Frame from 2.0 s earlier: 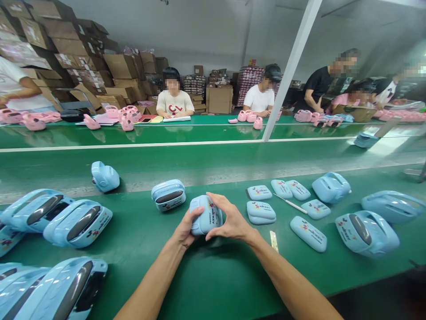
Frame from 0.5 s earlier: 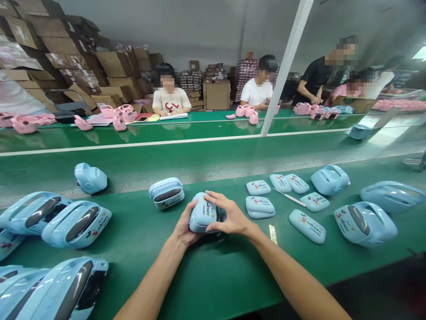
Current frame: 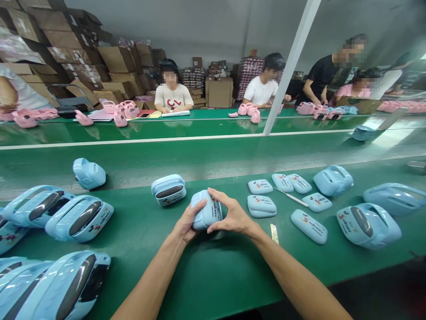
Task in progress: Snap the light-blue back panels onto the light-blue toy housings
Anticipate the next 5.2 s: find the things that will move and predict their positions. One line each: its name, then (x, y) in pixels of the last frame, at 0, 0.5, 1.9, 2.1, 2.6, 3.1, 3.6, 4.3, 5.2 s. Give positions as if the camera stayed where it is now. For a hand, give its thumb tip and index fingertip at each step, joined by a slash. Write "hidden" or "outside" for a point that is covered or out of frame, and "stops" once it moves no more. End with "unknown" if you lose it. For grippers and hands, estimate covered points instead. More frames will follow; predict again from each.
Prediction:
light-blue toy speaker housing: (206, 212) (208, 213) (211, 217) (212, 217) (208, 214) (206, 217) (208, 211) (211, 210) (208, 195)
light-blue printed back panel: (212, 210) (215, 211) (210, 213) (211, 213) (209, 217) (211, 226) (213, 222) (204, 209) (207, 204)
left hand: (207, 199)/(209, 195) (212, 205)/(208, 196) (209, 201)/(213, 200) (209, 201)/(213, 200) (206, 221)/(205, 193) (203, 231)/(204, 197) (215, 222)/(206, 196) (204, 196)/(209, 196) (207, 199)/(202, 191)
right hand: (207, 238)/(205, 192) (212, 237)/(207, 194) (210, 225)/(206, 194) (210, 227)/(206, 196) (213, 220)/(212, 185) (214, 218)/(211, 196) (212, 215)/(214, 197) (216, 199)/(214, 187) (216, 203)/(216, 183)

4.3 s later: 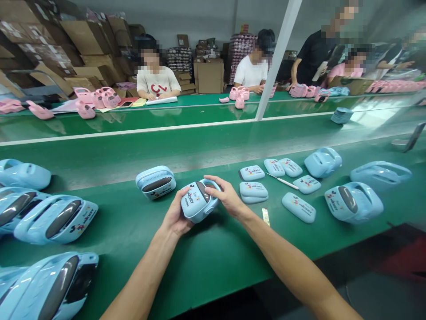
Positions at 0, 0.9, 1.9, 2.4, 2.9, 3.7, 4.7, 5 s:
light-blue toy speaker housing: (200, 201) (196, 186) (189, 191) (191, 194) (187, 194) (191, 195) (194, 197) (190, 196)
light-blue printed back panel: (193, 201) (196, 196) (187, 184) (188, 187) (189, 187) (195, 190) (198, 189) (195, 189)
thin white pry tool: (285, 181) (285, 181) (285, 181) (251, 189) (209, 199) (215, 200) (215, 203) (218, 197)
left hand: (192, 187)/(198, 187) (195, 190)/(190, 182) (181, 184)/(181, 176) (178, 185)/(185, 182) (184, 187)/(182, 181) (197, 191)/(186, 183) (197, 192)/(187, 185) (191, 189)/(184, 184)
right hand: (204, 190)/(203, 178) (205, 194)/(205, 173) (248, 174)/(245, 173) (267, 177)/(256, 175) (212, 203)/(202, 202) (216, 198)/(211, 204) (215, 201)/(214, 209) (219, 198)/(214, 202)

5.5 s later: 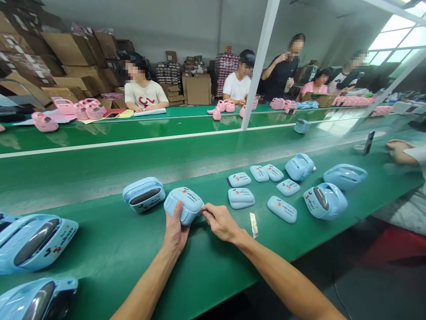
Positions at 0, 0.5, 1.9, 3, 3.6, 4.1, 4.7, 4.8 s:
light-blue printed back panel: (187, 200) (189, 199) (188, 199) (199, 202) (201, 206) (206, 202) (212, 194) (210, 195)
black mesh sheet: hidden hidden hidden hidden hidden (197, 202) (194, 199) (187, 208)
thin white pry tool: (203, 211) (204, 211) (202, 212) (261, 192) stops
left hand: (182, 200)/(177, 194) (184, 201)/(179, 195) (186, 201)/(177, 197) (202, 217)/(178, 192) (195, 217)/(194, 198) (195, 216)/(180, 193) (189, 213)/(168, 204) (184, 219)/(163, 212)
right hand: (204, 213)/(199, 219) (203, 214)/(204, 219) (204, 214)/(199, 221) (222, 188)/(220, 181) (203, 210)/(188, 196) (213, 204)/(197, 193) (210, 196)/(207, 185) (211, 196)/(207, 185)

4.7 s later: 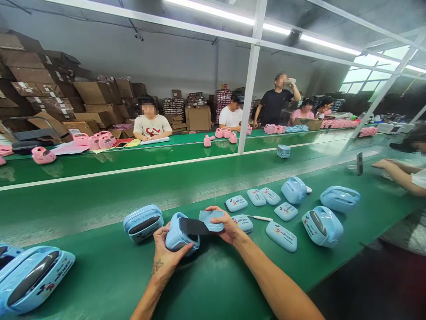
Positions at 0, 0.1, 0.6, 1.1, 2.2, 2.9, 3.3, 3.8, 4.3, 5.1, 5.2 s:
light-blue toy speaker housing: (181, 235) (179, 241) (171, 252) (173, 246) stops
light-blue printed back panel: (212, 220) (210, 221) (211, 225) (211, 221) (214, 218) (218, 214) (205, 206) (210, 205) stops
light-blue printed back panel: (236, 204) (236, 204) (236, 204) (236, 204) (236, 204) (236, 204) (236, 204) (234, 205) (246, 189) (256, 186) (256, 185)
black mesh sheet: (194, 227) (187, 236) (168, 253) (155, 227) (212, 218) (216, 214) hidden hidden hidden hidden hidden
left hand: (189, 242)/(169, 232) (184, 249)/(163, 240) (171, 258)/(167, 247) (146, 226)/(146, 227) (219, 240)/(218, 222) (220, 237)/(221, 215) (156, 245)/(154, 232) (167, 266)/(156, 231) unknown
right hand: (209, 223)/(207, 212) (211, 222)/(207, 211) (212, 224)/(207, 213) (220, 203)/(208, 208) (228, 199)/(209, 203) (224, 202)/(213, 201) (193, 205)/(201, 198) (238, 213)/(229, 201) (250, 186)/(239, 188) (261, 186)/(251, 181) (261, 186)/(251, 181)

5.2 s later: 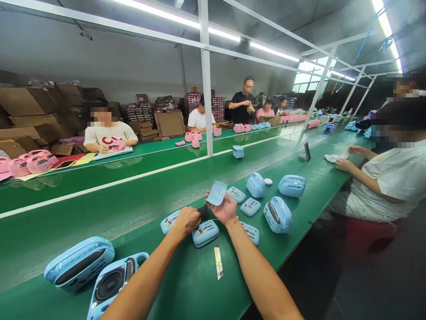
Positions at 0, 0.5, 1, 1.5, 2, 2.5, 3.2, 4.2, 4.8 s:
light-blue toy speaker housing: (115, 286) (115, 286) (115, 286) (115, 286) (115, 286) (115, 286) (115, 286) (115, 286) (124, 297)
light-blue printed back panel: (217, 193) (203, 197) (199, 206) (196, 207) (194, 211) (194, 212) (194, 212) (192, 215) (179, 236)
black mesh sheet: (204, 212) (184, 198) (172, 208) (182, 212) (194, 212) (193, 213) (194, 212) (193, 214) (183, 234)
left hand: (201, 217)/(198, 218) (205, 202)/(202, 208) (193, 220)/(201, 204) (186, 208)/(195, 206) (196, 231)/(201, 214) (194, 233)/(201, 217) (191, 232)/(197, 214) (97, 296)/(85, 278) outside/(111, 279)
right hand: (224, 192)/(214, 188) (206, 198)/(201, 200) (204, 199)/(197, 201) (203, 200)/(194, 202) (200, 202)/(190, 208) (200, 203)/(189, 208) (201, 202)/(189, 207) (200, 206)/(186, 213) (187, 222)/(173, 231)

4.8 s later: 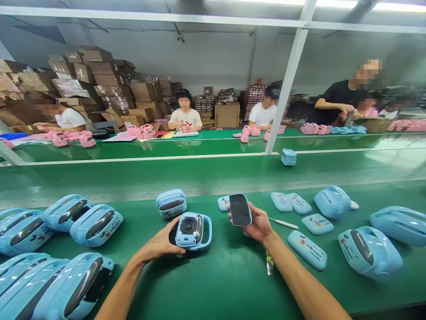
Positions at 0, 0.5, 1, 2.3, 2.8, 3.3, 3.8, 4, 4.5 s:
light-blue toy speaker housing: (193, 232) (194, 214) (198, 208) (200, 223) stops
light-blue printed back panel: (240, 210) (238, 209) (228, 205) (207, 222) (206, 224) (194, 222) (209, 223) stops
black mesh sheet: (240, 210) (238, 209) (228, 205) hidden hidden hidden hidden hidden hidden
left hand: (183, 253)/(186, 216) (178, 223)/(189, 208) (190, 202)/(193, 198) (201, 216)/(200, 206) (200, 215)/(202, 210) (188, 214)/(199, 206) (206, 221)/(198, 203) (207, 221)/(199, 205) (208, 218)/(200, 206)
right hand: (245, 202)/(232, 203) (244, 198)/(231, 197) (231, 194)/(225, 193) (197, 250)/(200, 207) (197, 254)/(202, 205) (200, 252)/(207, 202) (200, 250)/(202, 210) (202, 248)/(202, 210) (207, 246)/(202, 209)

